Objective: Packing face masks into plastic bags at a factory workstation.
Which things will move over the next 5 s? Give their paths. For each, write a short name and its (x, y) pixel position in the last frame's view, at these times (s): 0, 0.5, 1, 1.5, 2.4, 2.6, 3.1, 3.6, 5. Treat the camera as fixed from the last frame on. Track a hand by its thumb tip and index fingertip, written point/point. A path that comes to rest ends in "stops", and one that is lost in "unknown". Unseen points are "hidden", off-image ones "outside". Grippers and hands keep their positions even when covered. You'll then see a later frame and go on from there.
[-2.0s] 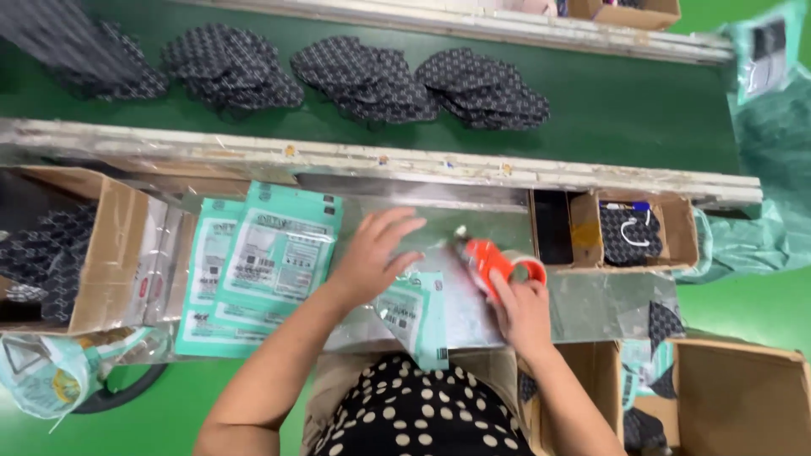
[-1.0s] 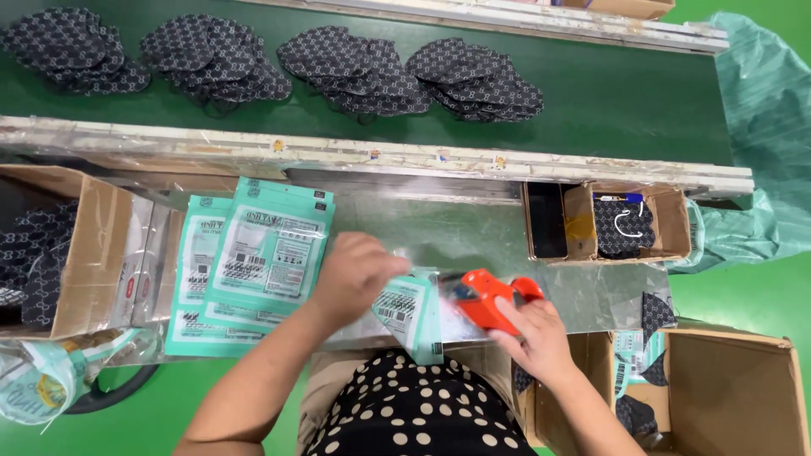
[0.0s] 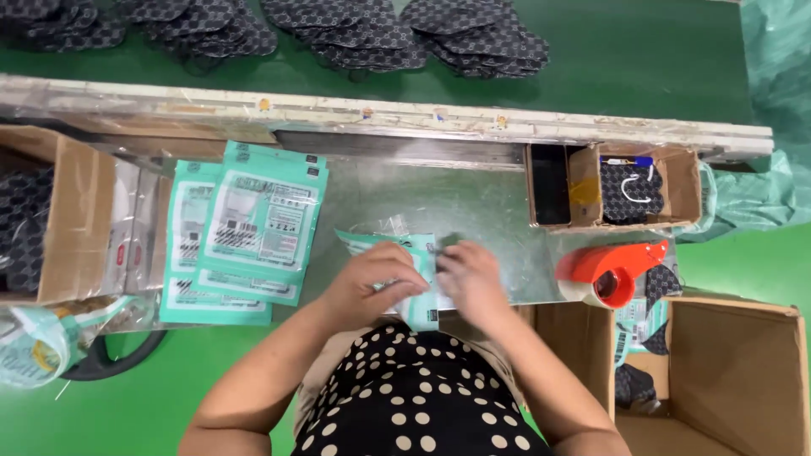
teal mask bag with large brand lettering: (403, 272) (380, 283) (377, 291) (375, 296) (371, 287) (371, 283) (381, 267) (363, 274) (357, 282)
left hand: (418, 294)/(422, 291) (401, 271)/(409, 275) (364, 279)/(373, 284) (371, 316)/(374, 306) (351, 328)/(359, 323) (352, 323)/(361, 321) (365, 305)/(365, 301) (370, 292)/(376, 278) (336, 327)/(364, 319)
right hand: (445, 279)/(446, 259) (372, 357)/(345, 332) (408, 336)/(409, 283) (412, 319)/(408, 317) (391, 323)/(394, 320) (387, 323)/(392, 317) (383, 318)/(387, 312) (367, 330)/(373, 324) (368, 353)/(344, 319)

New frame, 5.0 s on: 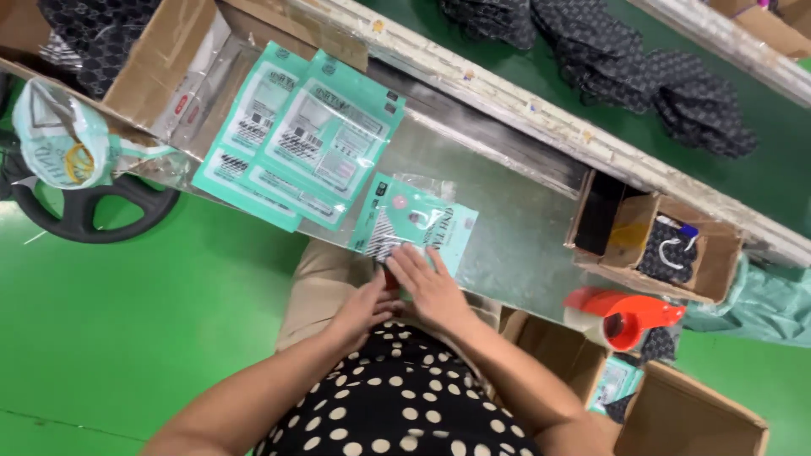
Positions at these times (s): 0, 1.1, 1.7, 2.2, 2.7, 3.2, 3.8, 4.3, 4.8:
teal mask bag with large brand lettering: (418, 231) (439, 235) stops
stack of black patterned masks: (699, 101) (699, 101) (658, 87) (516, 187) (459, 216) (468, 233) (495, 196) (461, 215) (428, 226)
teal plastic mask bag: (332, 130) (332, 130) (332, 130) (332, 130) (332, 130) (348, 149) (426, 137) (432, 200) (449, 215)
left hand: (374, 270)/(396, 274) (405, 261)/(407, 224) (405, 240)/(411, 217) (477, 208)/(504, 214) (435, 224)/(442, 163) (363, 121)/(358, 110) (427, 202)/(443, 194) (447, 178)/(443, 175) (466, 182)/(457, 180)
right hand: (398, 303)/(389, 263) (614, 138)/(651, 118) (660, 99)/(736, 82) (553, 203)/(592, 173) (448, 242)/(491, 196) (458, 238)/(454, 216) (479, 208)/(480, 198) (449, 239)/(450, 229) (471, 230)/(468, 217)

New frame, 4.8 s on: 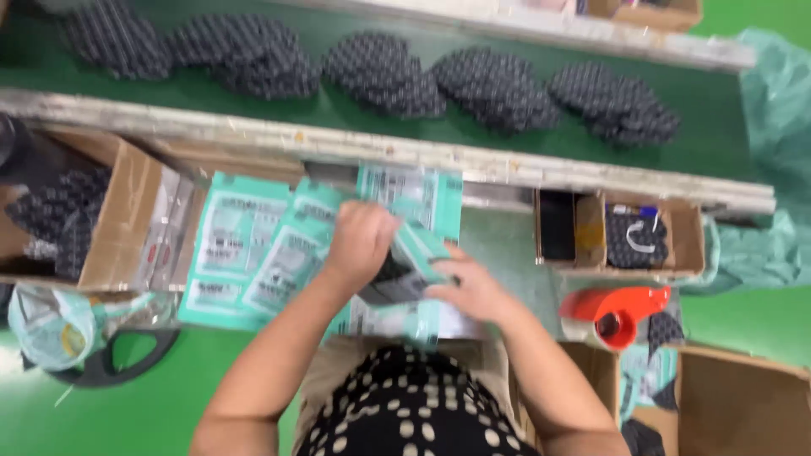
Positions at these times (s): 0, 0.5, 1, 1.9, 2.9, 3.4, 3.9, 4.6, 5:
stack of black patterned masks: (395, 276) (400, 279) (773, 137) hidden hidden hidden hidden hidden hidden
stack of black patterned masks: (615, 104) (615, 104) (615, 104) (664, 86) (407, 282) (501, 254) (495, 263) (493, 255) (454, 241)
teal plastic mask bag: (408, 263) (407, 271) (769, 124) hidden hidden hidden hidden hidden hidden
teal plastic mask bag: (411, 196) (411, 196) (411, 196) (411, 196) (411, 196) (405, 194) (397, 203) (387, 212) (382, 219)
teal plastic mask bag: (294, 253) (294, 253) (304, 255) (267, 254) stops
left hand: (406, 235)/(399, 235) (407, 250)/(405, 239) (279, 260)/(259, 227) (396, 317)/(421, 288) (388, 291)/(389, 241) (422, 215)/(438, 210) (425, 220)/(427, 208) (415, 226)/(414, 220) (409, 256)/(425, 243)
right hand: (431, 273)/(424, 261) (432, 255)/(431, 247) (675, 96)/(681, 99) (646, 128)/(719, 103) (406, 304)/(436, 242) (486, 281)/(492, 264) (488, 280)/(489, 270) (477, 265)/(479, 255) (435, 265)/(435, 255)

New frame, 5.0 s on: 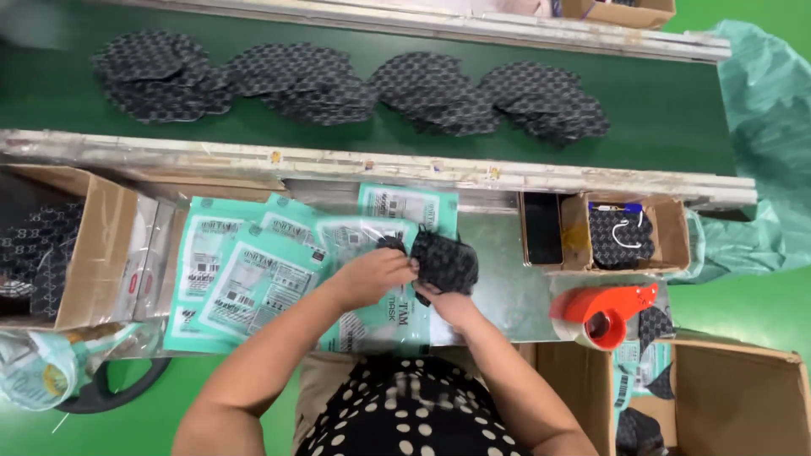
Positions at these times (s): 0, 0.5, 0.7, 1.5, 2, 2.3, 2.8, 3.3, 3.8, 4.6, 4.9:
stack of black patterned masks: (440, 262) (432, 272) (399, 287) (451, 257) (685, 115) stops
stack of black patterned masks: (545, 101) (545, 101) (545, 101) (545, 101) (545, 101) (539, 90) (573, 107) (431, 187) (354, 284) (394, 273) (399, 277)
teal plastic mask bag: (365, 251) (384, 283) (382, 291) (458, 261) (672, 107) stops
teal plastic mask bag: (408, 206) (408, 206) (408, 206) (408, 206) (408, 206) (458, 205) (390, 241) (257, 270) (215, 279) (211, 294) (232, 265)
left hand: (394, 283)/(409, 270) (406, 247)/(404, 247) (410, 260)/(410, 256) (403, 234)/(413, 223) (399, 246)/(412, 235) (439, 216)/(407, 194) (351, 267)/(352, 256) (281, 295)/(281, 268) (346, 284)/(360, 264) (206, 241)/(195, 232) (257, 245)/(254, 234)
right hand: (422, 288)/(422, 277) (436, 296)/(433, 284) (413, 310)/(414, 306) (506, 253)/(506, 249) (607, 90)/(651, 69) (559, 113)/(624, 76) (590, 121)/(650, 93) (493, 198)/(558, 148) (411, 294)/(422, 243) (419, 297)/(403, 281) (406, 285)/(408, 266)

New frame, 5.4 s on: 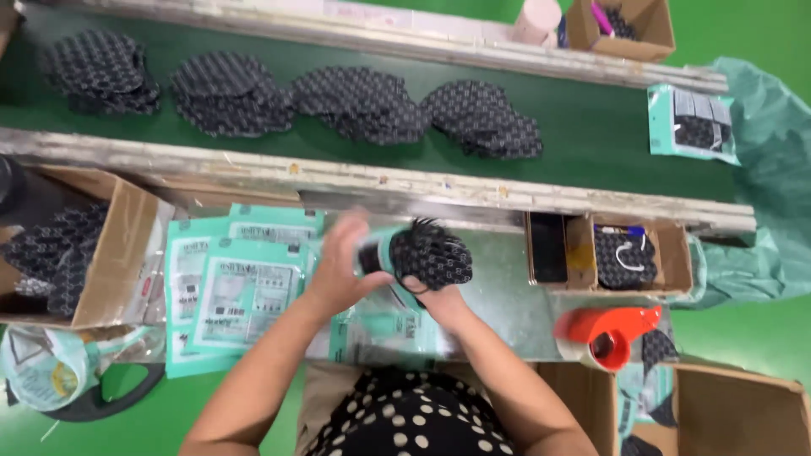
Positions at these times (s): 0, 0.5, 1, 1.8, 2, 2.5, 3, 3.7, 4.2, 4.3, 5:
orange tape dispenser: (606, 334) (606, 334) (606, 334) (606, 334) (592, 309) (603, 307) (635, 319) stops
stack of black patterned masks: (424, 256) (404, 297) (402, 307) (767, 133) (767, 133) hidden hidden hidden hidden hidden hidden
stack of black patterned masks: (482, 119) (482, 119) (482, 119) (482, 119) (482, 119) (482, 119) (569, 128) (579, 131) (430, 257) (432, 264) (438, 266)
teal plastic mask bag: (378, 263) (391, 284) (410, 297) (795, 120) (795, 120) hidden hidden hidden hidden hidden hidden
left hand: (384, 273)/(381, 248) (411, 261)/(407, 259) (417, 275)/(409, 271) (389, 282)/(389, 253) (382, 285)/(382, 260) (382, 283)/(380, 259) (379, 291)/(378, 268) (390, 303)/(385, 273) (424, 291)/(439, 262) (402, 273)/(418, 243) (309, 267)/(312, 253)
right hand: (408, 283)/(409, 268) (407, 307)/(406, 298) (426, 278)/(423, 271) (627, 236)/(633, 223) (572, 316)/(598, 290) (577, 320)/(601, 303) (563, 162)/(568, 118) (585, 166)/(594, 146) (466, 272)/(463, 237) (451, 285)/(453, 243) (420, 286)/(420, 261)

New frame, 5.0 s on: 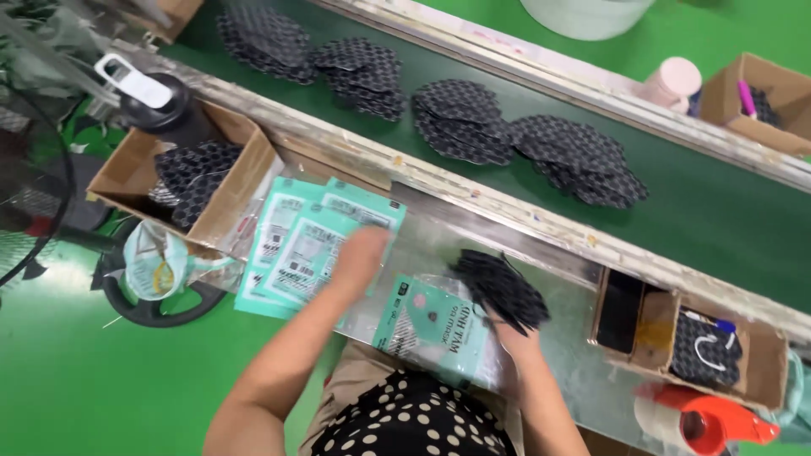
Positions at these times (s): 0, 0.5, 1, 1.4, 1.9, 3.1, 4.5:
stack of black patterned masks: (503, 289) (496, 285) (505, 274) (460, 294) (458, 306) hidden hidden
stack of black patterned masks: (578, 160) (578, 160) (578, 160) (578, 160) (578, 160) (653, 168) (485, 255)
teal plastic mask bag: (317, 260) (335, 253) (434, 248) (447, 291) (469, 300) hidden hidden
left hand: (387, 250)/(393, 239) (361, 238)/(358, 233) (453, 288)/(466, 280) (470, 252)/(468, 254) (489, 278)/(484, 274) (468, 295)/(470, 272) (447, 274)/(455, 252)
right hand: (483, 300)/(489, 276) (484, 299)/(492, 279) (469, 295)/(472, 279) (466, 304)/(467, 300) (486, 290)/(487, 277) (655, 182)/(727, 160) (518, 308)/(515, 259)

